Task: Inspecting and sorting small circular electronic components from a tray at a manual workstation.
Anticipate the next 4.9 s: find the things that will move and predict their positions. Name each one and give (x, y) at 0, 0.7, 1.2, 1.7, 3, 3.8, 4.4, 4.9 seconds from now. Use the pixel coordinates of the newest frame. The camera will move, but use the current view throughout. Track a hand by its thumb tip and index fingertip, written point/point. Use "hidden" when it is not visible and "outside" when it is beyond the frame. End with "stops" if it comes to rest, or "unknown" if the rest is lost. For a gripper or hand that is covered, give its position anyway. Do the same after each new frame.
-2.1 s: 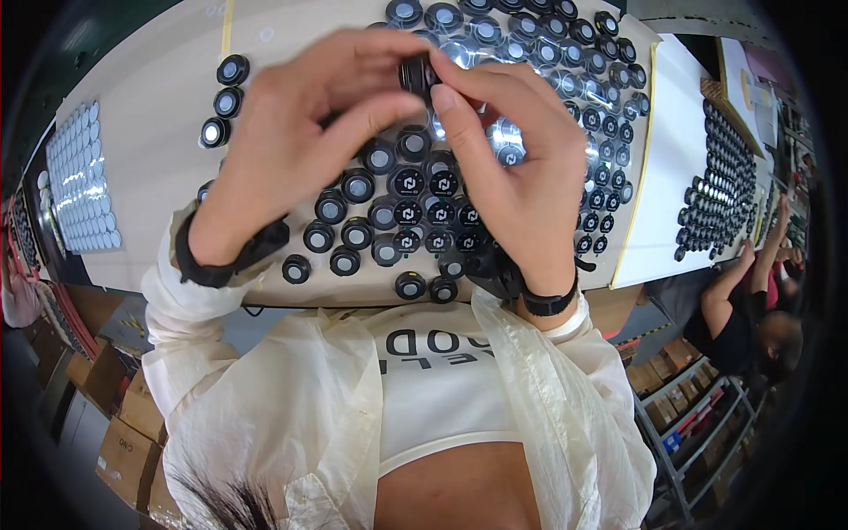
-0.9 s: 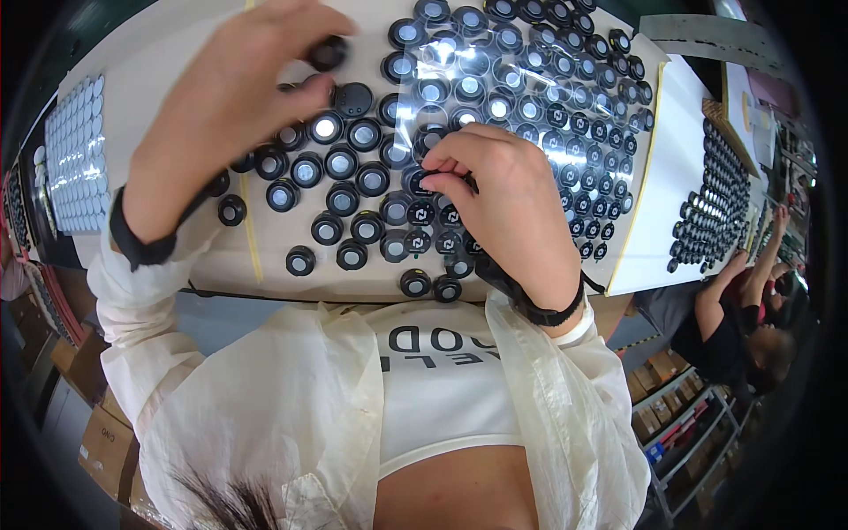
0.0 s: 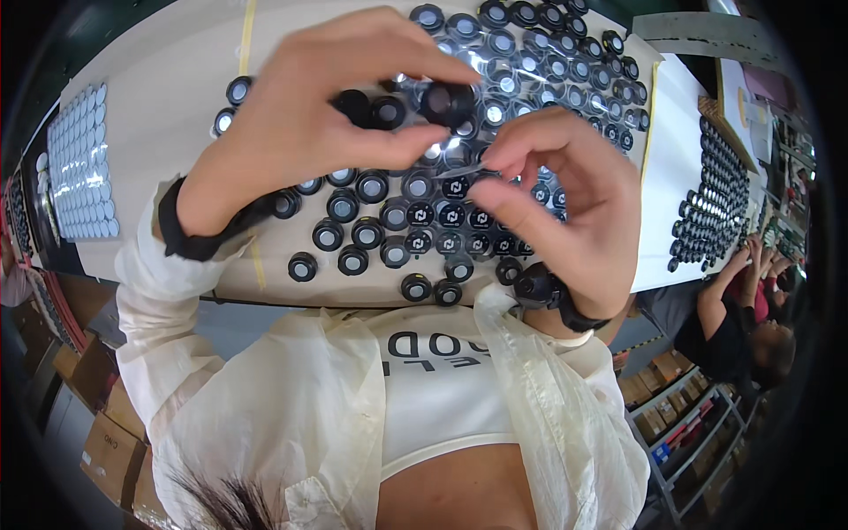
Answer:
round black component: (447, 103) (458, 115) (461, 110) (461, 86) (495, 121) (464, 105) (449, 91) (436, 80)
round black logo sticker: (460, 170) (471, 115) (465, 110) (462, 85) (484, 116) (455, 21) (498, 84) (516, 86)
left hand: (399, 134)/(451, 75) (423, 146)/(442, 76) (423, 140)/(444, 71) (429, 108)/(443, 52) (421, 142)/(453, 115) (415, 22)/(456, 29) (428, 105)/(472, 86) (431, 117)/(458, 35)
right hand: (475, 202)/(491, 174) (484, 125)/(484, 88) (471, 124)/(474, 94) (469, 103)/(477, 84) (478, 150)/(490, 81) (456, 142)/(487, 97) (499, 117)/(507, 90) (528, 106)/(530, 73)

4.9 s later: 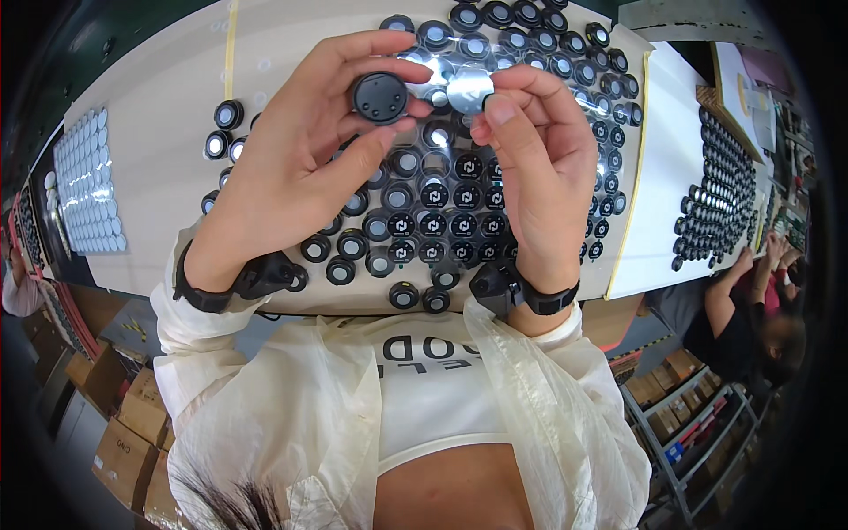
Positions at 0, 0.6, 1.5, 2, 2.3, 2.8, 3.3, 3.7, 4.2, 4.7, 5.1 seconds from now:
round black component: (379, 98) (418, 104) (435, 111) (436, 112) (434, 113) (409, 76) hidden hidden hidden hidden hidden
round black component: (228, 115) (228, 115) (228, 115) (228, 115) (228, 115) (228, 115) (228, 115) (224, 118) (387, 138) (417, 141) (440, 144)
round black logo sticker: (470, 91) (445, 109) (447, 111) (445, 112) (442, 113) (415, 75) hidden hidden hidden hidden hidden
left hand: (393, 131)/(415, 45) (427, 149)/(428, 73) (412, 142)/(426, 75) (412, 146)/(428, 78) (414, 145)/(431, 81) (395, 102)/(411, 44) outside (223, 138)/(235, 98) (370, 153)/(395, 110) (415, 163)/(445, 130) (407, 163)/(445, 122)
right hand: (492, 110)/(495, 75) (458, 122)/(462, 90) (461, 119)/(466, 94) (462, 119)/(463, 95) (458, 122)/(458, 96) (432, 124)/(430, 67) (456, 122)/(450, 74) (473, 153)/(470, 126) (485, 171)/(486, 149) (479, 162)/(482, 143) (501, 189)/(511, 176)

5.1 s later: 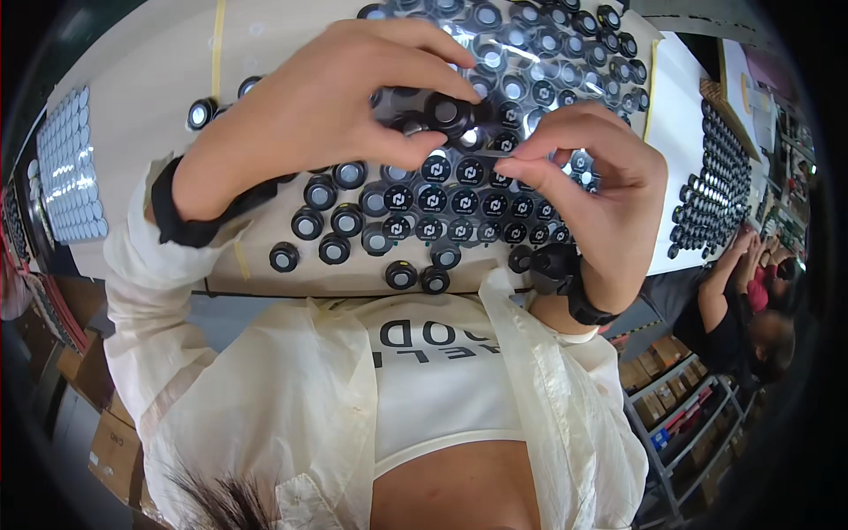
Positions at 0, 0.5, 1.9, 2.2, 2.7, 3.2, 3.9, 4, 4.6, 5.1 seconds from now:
round black component: (449, 114) (444, 99) (459, 95) (455, 70) hidden hidden hidden hidden hidden hidden
round black component: (203, 114) (203, 114) (203, 114) (203, 114) (203, 114) (200, 109) (278, 90) (295, 88) (440, 84) (454, 92)
round black logo sticker: (488, 154) (477, 127) (459, 95) (457, 71) hidden hidden hidden hidden hidden hidden
round black logo sticker: (435, 168) (435, 168) (435, 168) (435, 168) (435, 168) (435, 168) (435, 172) (433, 170) (500, 133) (473, 94)
left hand: (409, 134)/(452, 92) (409, 150)/(431, 61) (427, 120)/(451, 60) (419, 86)/(443, 28) outside (202, 128)/(209, 86) (409, 129)/(440, 98) (410, 129)/(440, 99) (396, 125)/(437, 45) (420, 126)/(438, 47)
right hand: (510, 164)/(522, 151) (488, 144)/(501, 114) (471, 104)/(475, 85) (462, 92)/(468, 63) (501, 98)/(495, 50) (486, 152)/(489, 126) (450, 171)/(456, 153) (449, 170)/(457, 156) (505, 146)/(517, 123) (487, 111)/(486, 69)

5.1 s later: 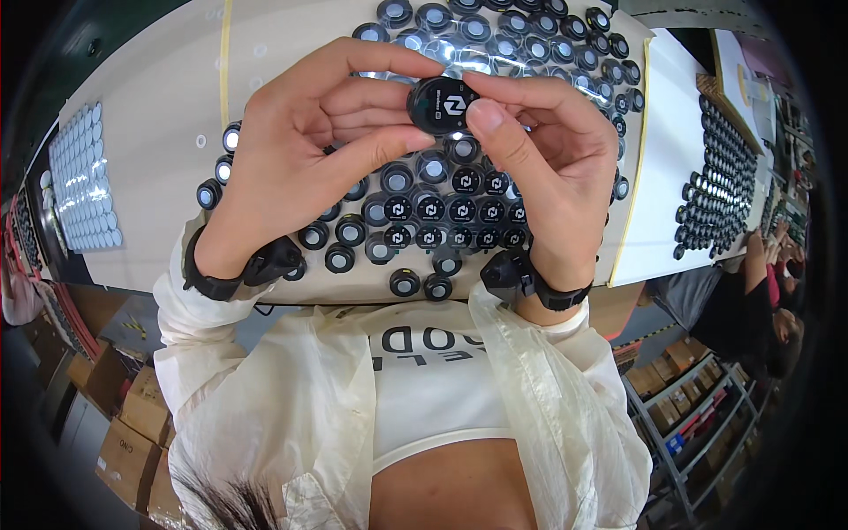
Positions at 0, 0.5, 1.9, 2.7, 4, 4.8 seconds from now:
round black component: (435, 105) (436, 104) (453, 84) hidden hidden hidden
round black component: (233, 136) (233, 136) (233, 136) (233, 136) hidden (437, 108)
round black logo sticker: (450, 105) (445, 105) (456, 87) hidden hidden hidden
round black logo sticker: (465, 182) (465, 182) (465, 182) (465, 182) (465, 180) (465, 124)
left hand: (411, 138)/(424, 62) (413, 134)/(425, 65) (436, 114)/(455, 52) (201, 88)/(228, 59) (418, 163)/(448, 138) (414, 138)/(432, 69)
right hand: (471, 120)/(468, 80) (459, 113)/(462, 84) (466, 92)/(448, 73) (533, 143)/(545, 95) (478, 175)/(481, 157) (484, 133)/(489, 105)

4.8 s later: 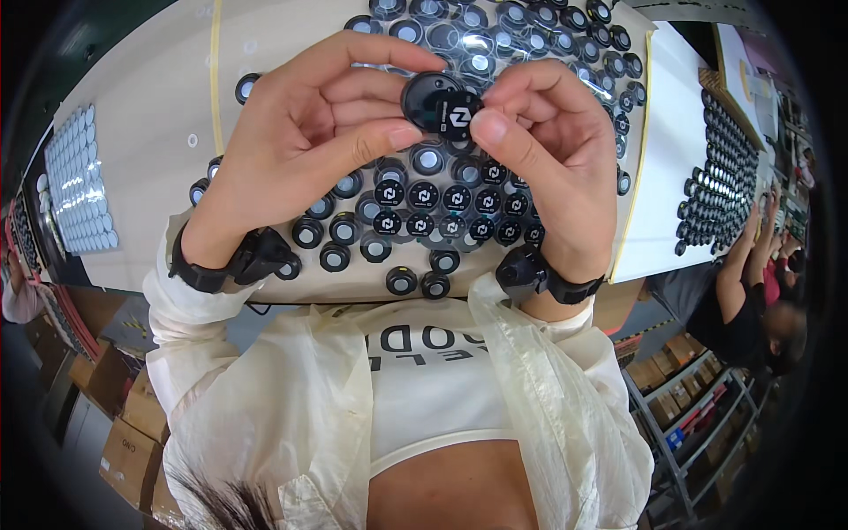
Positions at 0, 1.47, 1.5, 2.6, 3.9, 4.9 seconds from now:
round black component: (429, 101) (424, 51) (425, 39) hidden hidden hidden
round black component: (248, 89) hidden hidden (254, 88) (423, 100) (422, 91)
round black logo sticker: (458, 117) (432, 51) (432, 51) hidden hidden hidden
round black logo sticker: (423, 195) (423, 195) (423, 195) (423, 195) hidden (437, 95)
clear plastic sticker sheet: (500, 140) (500, 140) (500, 140) (500, 140) (499, 115) (503, 116)
left hand: (406, 133)/(425, 61) (401, 72)/(423, 21) (398, 56)/(420, 5) (266, 92)/(246, 76) (399, 103)/(441, 76) (392, 123)/(413, 53)
right hand: (479, 126)/(484, 97) (442, 110)/(445, 52) (435, 114)/(441, 45) (435, 201)/(434, 170) (465, 200)/(468, 195) (461, 105)/(461, 76)

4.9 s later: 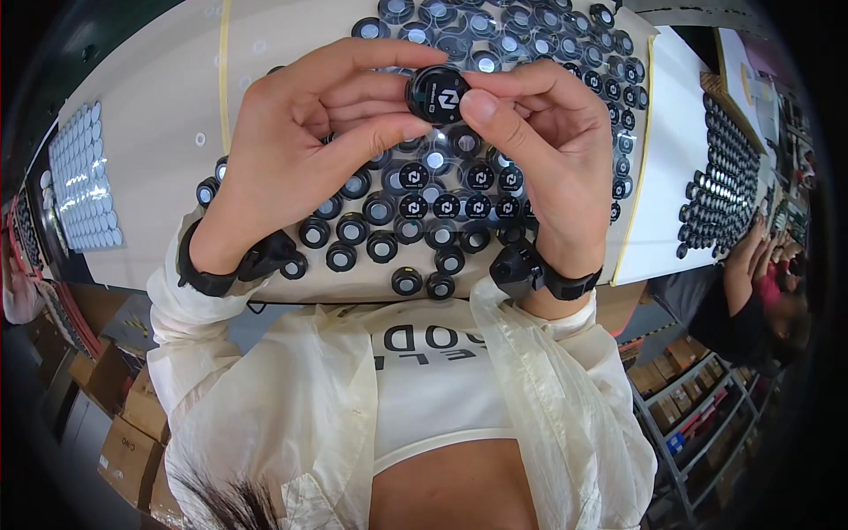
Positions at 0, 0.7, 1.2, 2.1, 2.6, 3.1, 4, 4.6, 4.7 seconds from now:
round black component: (433, 94) (433, 86) (428, 74) hidden hidden hidden hidden hidden hidden
round black component: (275, 80) (275, 80) (275, 80) (277, 83) (413, 102) (410, 95) (420, 104) (428, 100) (429, 100)
round black logo sticker: (447, 98) (441, 86) (439, 74) hidden hidden hidden hidden hidden hidden
round black logo sticker: (413, 176) (413, 176) (413, 176) (413, 176) (410, 179) (406, 216) (437, 102) (445, 100) (444, 100)
left hand: (401, 125)/(422, 57) (412, 117)/(427, 53) (414, 91)/(431, 34) (300, 85)/(272, 66) (403, 117)/(433, 76) (409, 110)/(434, 70) (408, 138)/(404, 66) (414, 129)/(411, 62) (415, 129)/(413, 62)
right hand: (469, 109)/(470, 80) (457, 89)/(460, 74) (457, 88)/(457, 58) (457, 192)/(457, 167) (428, 174)/(432, 161) (441, 202)/(437, 188) (458, 106)/(465, 75) stops

